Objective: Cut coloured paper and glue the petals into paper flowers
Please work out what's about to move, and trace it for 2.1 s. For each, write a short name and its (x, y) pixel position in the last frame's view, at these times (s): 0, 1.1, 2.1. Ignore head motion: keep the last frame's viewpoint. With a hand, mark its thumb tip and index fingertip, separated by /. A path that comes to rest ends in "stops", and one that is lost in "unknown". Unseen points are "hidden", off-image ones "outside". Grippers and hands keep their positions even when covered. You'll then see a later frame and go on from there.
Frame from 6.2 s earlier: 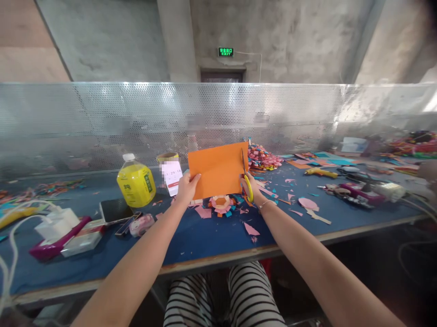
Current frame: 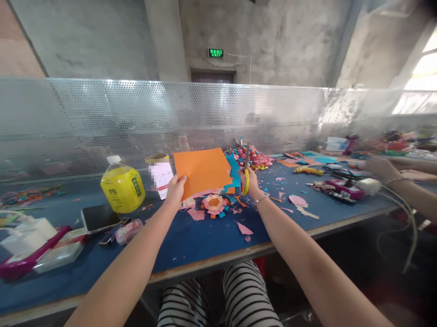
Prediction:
yellow-handled scissors: (246, 174) (253, 190) (253, 190)
left hand: (187, 176)/(188, 174) (199, 184)/(198, 182) (210, 188)/(208, 188)
right hand: (238, 171)/(240, 173) (226, 188)/(223, 188) (213, 188)/(214, 185)

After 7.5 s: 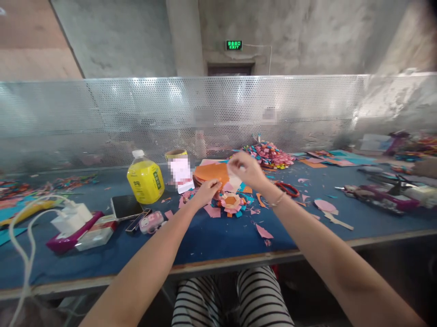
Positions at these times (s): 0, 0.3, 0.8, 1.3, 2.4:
small orange paper petal: (223, 183) (224, 184) (225, 184) (225, 184) (231, 178)
left hand: (222, 184)/(221, 192) (225, 185)/(224, 191) (226, 185)/(227, 189) (225, 183)/(227, 185) (228, 186)/(227, 184)

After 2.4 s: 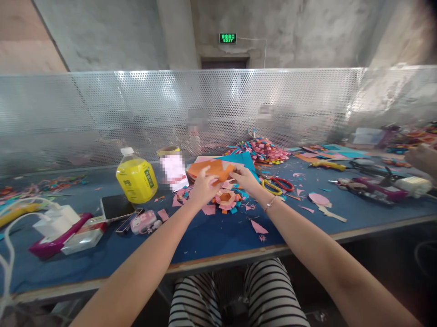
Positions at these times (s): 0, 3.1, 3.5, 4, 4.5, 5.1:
small orange paper petal: (225, 174) (215, 177) stops
yellow hot glue gun: (327, 164) (247, 164) (243, 167) stops
left hand: (222, 183)/(221, 180) (212, 177)/(213, 182) stops
right hand: (228, 174)/(228, 173) (245, 172)/(250, 171) stops

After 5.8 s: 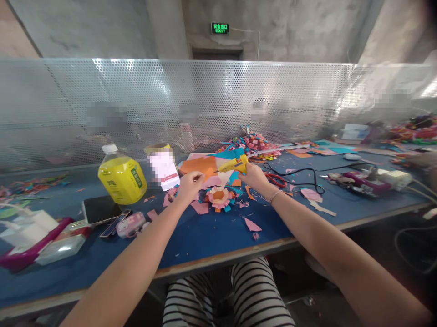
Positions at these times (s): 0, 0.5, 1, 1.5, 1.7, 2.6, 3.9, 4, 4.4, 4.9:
small orange paper petal: (208, 174) (209, 171) (219, 173) (217, 180) (217, 181) (219, 182) (215, 174) (214, 174) (211, 177) (211, 179)
yellow hot glue gun: (235, 164) (254, 168) (256, 169) (256, 169) (256, 169) (256, 169) (256, 169) (254, 167) (245, 160) (235, 168)
left hand: (204, 176)/(205, 180) (204, 173)/(202, 176) (218, 176)/(214, 179) (214, 179)/(216, 178) (214, 181)/(217, 180) (216, 180)/(218, 180) (212, 180)/(210, 180) (210, 179)/(209, 180) stops
right hand: (239, 173)/(242, 170) (250, 171)/(253, 166) (218, 178)/(221, 179) (219, 180)/(222, 179) (218, 181)/(225, 175) (219, 178)/(222, 179) (251, 169)/(256, 162) unknown

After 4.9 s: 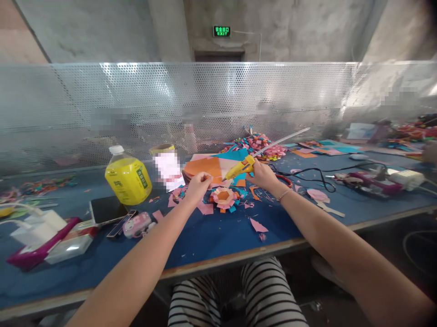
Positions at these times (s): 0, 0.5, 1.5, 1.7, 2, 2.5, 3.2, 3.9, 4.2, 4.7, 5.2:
small orange paper petal: (216, 179) (215, 178) (216, 175) (216, 174) (218, 173) (223, 174) (241, 170) (233, 170) (230, 173) (236, 169) (239, 173)
yellow hot glue gun: (242, 167) (241, 167) (253, 153) (271, 157) (274, 167) stops
multicoloured paper flower: (224, 196) (224, 196) (224, 196) (224, 196) (224, 196) (224, 196) (225, 197) (225, 186) (225, 184) (222, 183) (220, 183)
left hand: (212, 178)/(211, 181) (212, 178)/(212, 181) (214, 178)/(211, 178) (215, 178)/(211, 178) (217, 177)/(213, 177) (224, 175)/(220, 177) (223, 195)/(213, 194) (222, 181)/(214, 167) (222, 179)/(214, 170) (219, 177)/(212, 171) (219, 175)/(214, 169)
right hand: (248, 173)/(250, 165) (249, 173)/(248, 165) (251, 165)/(260, 156) (270, 165)/(277, 160) (254, 169)/(255, 168) (226, 179)/(227, 175) (242, 173)/(245, 175) (240, 178)/(241, 177) (237, 179)/(238, 179) (242, 172)/(245, 172) (241, 173)/(245, 173)

